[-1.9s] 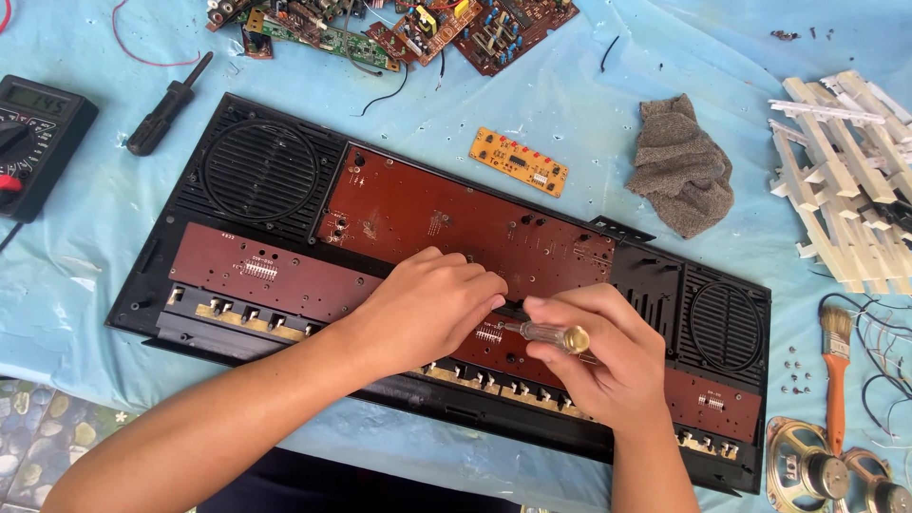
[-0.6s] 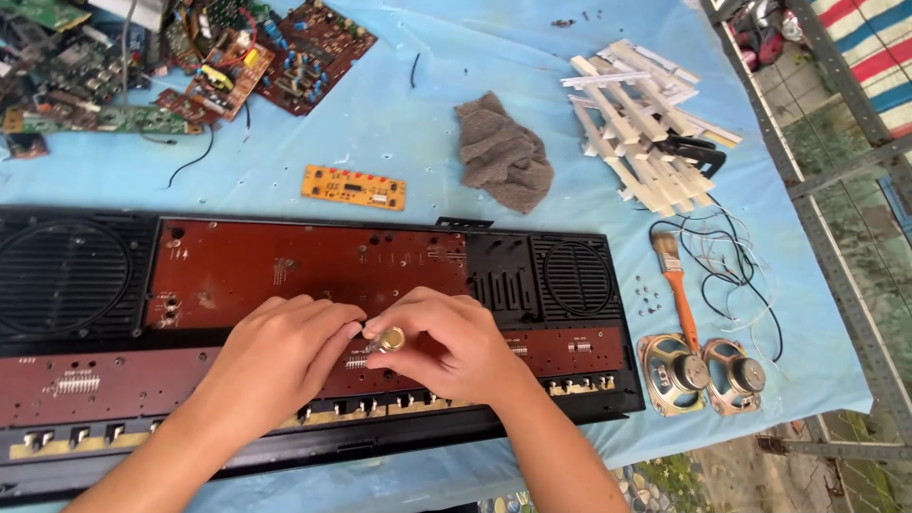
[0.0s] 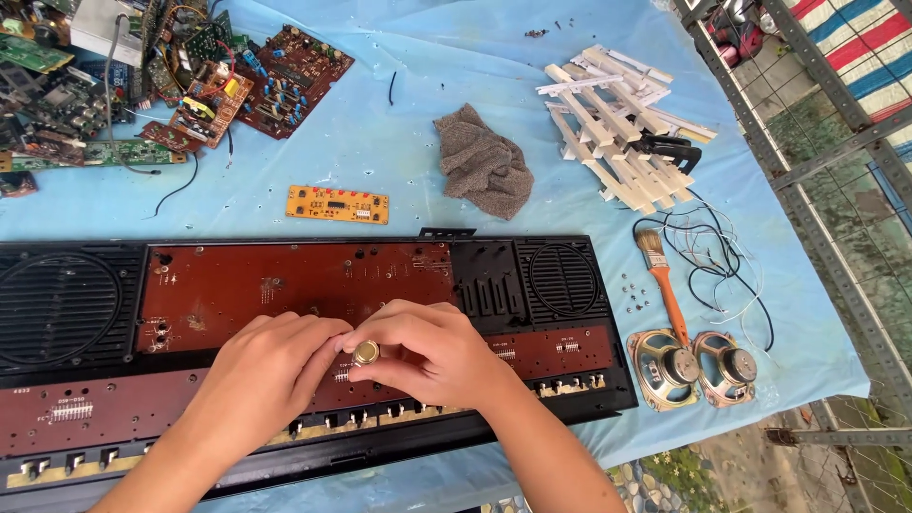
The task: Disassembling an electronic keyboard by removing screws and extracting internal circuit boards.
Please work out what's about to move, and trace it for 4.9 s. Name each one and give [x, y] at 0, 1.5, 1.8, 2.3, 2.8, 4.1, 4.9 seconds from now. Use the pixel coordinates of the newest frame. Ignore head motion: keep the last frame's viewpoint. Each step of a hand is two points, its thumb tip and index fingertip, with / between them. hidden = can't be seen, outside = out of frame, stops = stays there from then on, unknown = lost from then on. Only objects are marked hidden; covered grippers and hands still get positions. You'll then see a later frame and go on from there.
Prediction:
clear-handled screwdriver with brass cap: [365, 352] [364, 367] [364, 372] [360, 373] [369, 379] [368, 367] [381, 359]
right hand: [351, 377]/[346, 344] [339, 376]/[340, 355] [336, 386]/[336, 359] [332, 382]/[332, 364] [337, 394]/[353, 370] [348, 385]/[345, 360] [359, 374]/[355, 355]

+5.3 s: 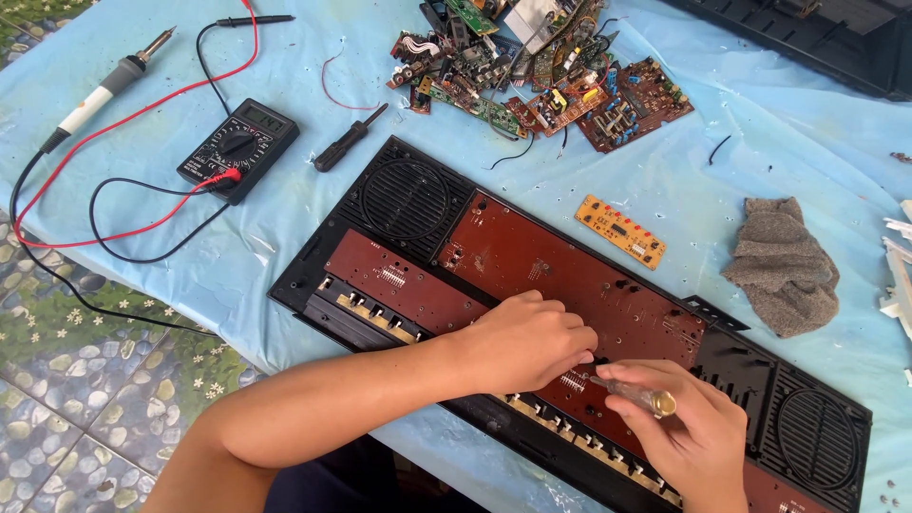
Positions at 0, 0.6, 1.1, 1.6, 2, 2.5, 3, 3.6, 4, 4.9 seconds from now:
clear-handled screwdriver with brass cap: [637, 393] [633, 407] [634, 401] [638, 382] [637, 396] [646, 396] [652, 403] [654, 401] [712, 390] [651, 359]
left hand: [586, 358]/[575, 353] [586, 357]/[575, 352] [586, 357]/[578, 350] [582, 357]/[578, 354] [585, 357]/[579, 351] [583, 359]/[575, 357] [584, 354]/[572, 356] [593, 353]/[583, 357] [588, 365]/[590, 355] [631, 357]/[623, 337]
right hand: [608, 395]/[614, 373] [595, 405]/[618, 388] [601, 400]/[611, 379] [625, 386]/[607, 373] [604, 397]/[612, 374] [603, 394]/[611, 371] [603, 400]/[619, 383] [608, 391]/[617, 375] [702, 416]/[678, 398] [631, 359]/[637, 355]

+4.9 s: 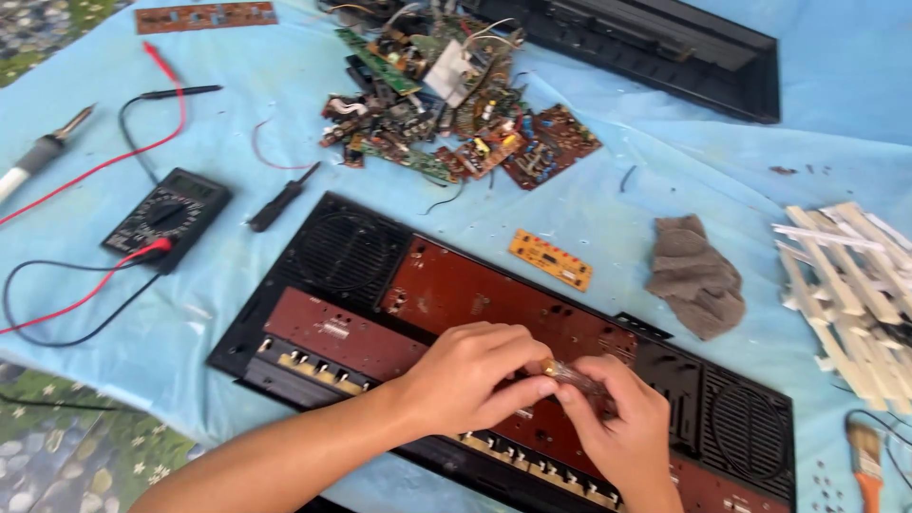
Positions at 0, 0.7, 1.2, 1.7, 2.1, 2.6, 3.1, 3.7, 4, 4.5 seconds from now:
clear-handled screwdriver with brass cap: [576, 380] [564, 385] [565, 383] [570, 384] [572, 386] [572, 384] [569, 385] [572, 384] [571, 384] [557, 389]
left hand: [552, 382]/[546, 363] [537, 380]/[544, 371] [542, 384]/[542, 372] [545, 384]/[549, 370] [545, 385]/[547, 369] [546, 387]/[549, 367] [544, 387]/[548, 367] [546, 387]/[548, 368] [550, 396]/[538, 351] [353, 167]/[342, 136]
right hand: [562, 382]/[568, 377] [555, 385]/[567, 379] [552, 387]/[560, 383] [560, 386]/[563, 382] [559, 388]/[563, 381] [562, 387]/[565, 380] [558, 388]/[562, 381] [562, 389]/[570, 372] [558, 388]/[564, 375] [546, 399]/[559, 381]

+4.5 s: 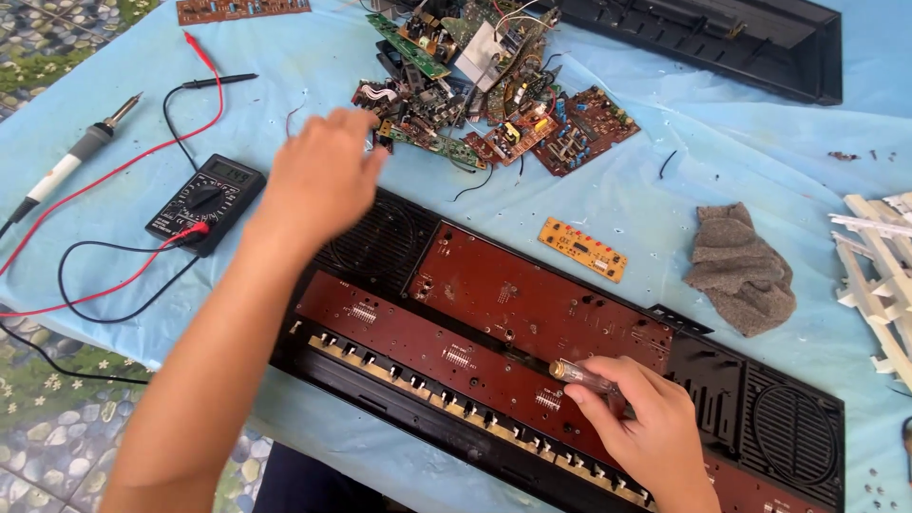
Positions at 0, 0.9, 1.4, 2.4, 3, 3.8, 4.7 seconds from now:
clear-handled screwdriver with brass cap: [584, 379] [592, 379] [746, 365] [732, 392] [724, 389] stops
red circuit board assembly with white wires: [376, 98] [403, 65] [614, 251] [637, 344] [630, 356] stops
left hand: [380, 150]/[369, 120] [388, 90]/[388, 87] [553, 267]/[573, 253] [537, 321]/[592, 333] [529, 319]/[588, 342] [534, 330]/[594, 342] [527, 322]/[584, 339]
right hand: [573, 388]/[587, 371] [578, 387]/[592, 369] [706, 357]/[682, 334] [692, 371]/[692, 323] [691, 376]/[678, 330] stops

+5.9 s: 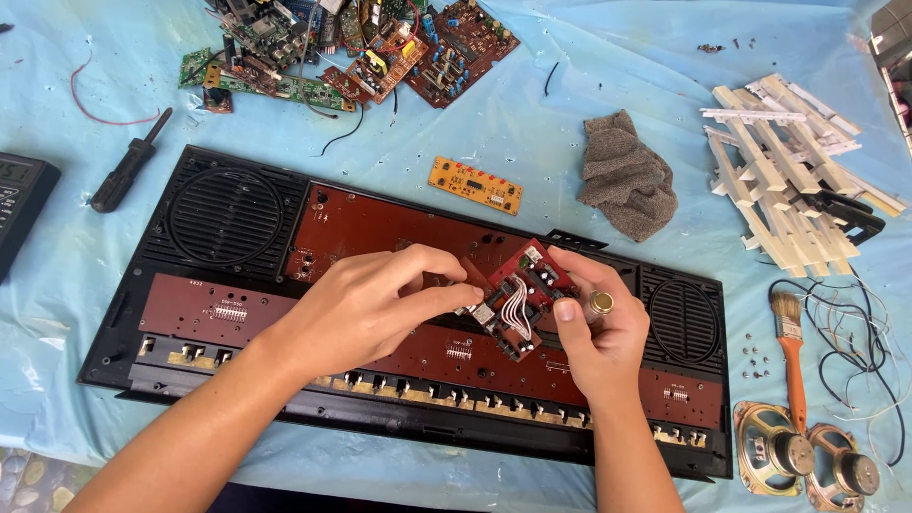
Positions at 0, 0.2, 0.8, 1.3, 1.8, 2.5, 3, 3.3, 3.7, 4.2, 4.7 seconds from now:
clear-handled screwdriver with brass cap: [596, 308] [600, 307] [607, 305] [605, 302] [608, 307] [569, 346] [565, 376] [573, 373] [589, 370] [520, 382] [524, 366]
red circuit board assembly with white wires: [516, 298] [518, 297] [521, 298] [515, 291] [521, 285] [502, 285] [512, 291] [507, 291] [518, 290] [478, 297] [479, 292]
left hand: [415, 286]/[472, 291] [415, 286]/[472, 292] [423, 288]/[478, 293] [444, 288]/[473, 268] [449, 287]/[468, 244] [476, 352]/[468, 249] [480, 362]/[455, 293] [494, 362]/[463, 297] [475, 317]/[453, 288] [475, 310]/[440, 300] [464, 299]/[456, 305]
right hand: [563, 298]/[557, 255] [566, 297]/[559, 257] [575, 299]/[565, 258] [568, 300]/[563, 247] [567, 304]/[573, 243] [533, 320]/[555, 288] [527, 333]/[550, 289] [529, 337]/[558, 308] [544, 332]/[570, 308] [480, 339]/[511, 305] [498, 314]/[523, 284]

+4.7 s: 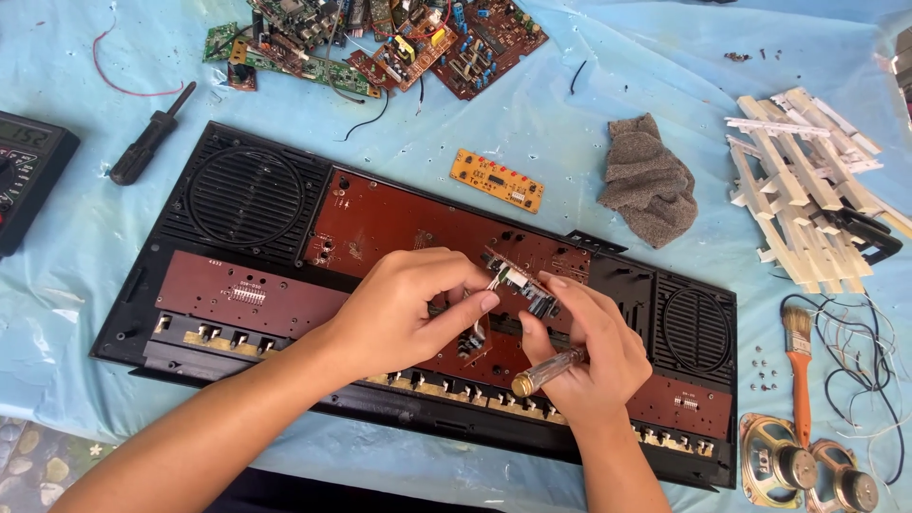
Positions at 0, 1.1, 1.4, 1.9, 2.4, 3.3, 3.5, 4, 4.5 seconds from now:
clear-handled screwdriver with brass cap: [549, 370] [567, 378] [566, 376] [558, 376] [568, 371] [545, 380] [532, 384] [516, 387] [509, 390]
red circuit board assembly with white wires: [507, 292] [512, 294] [514, 292] [509, 298] [520, 291] [507, 302] [501, 305] [497, 307] [493, 306]
left hand: [494, 299]/[484, 304] [491, 318]/[487, 319] [487, 314]/[484, 295] [477, 295]/[478, 302] [477, 289]/[475, 305] [475, 297]/[486, 296] [472, 297]/[480, 297] stops
right hand: [525, 315]/[552, 287] [527, 321]/[563, 294] [526, 321]/[564, 294] [518, 321]/[555, 293] [528, 311]/[571, 284] [507, 325]/[545, 300] [499, 323]/[536, 302] [493, 326]/[525, 309] [485, 330]/[516, 314]

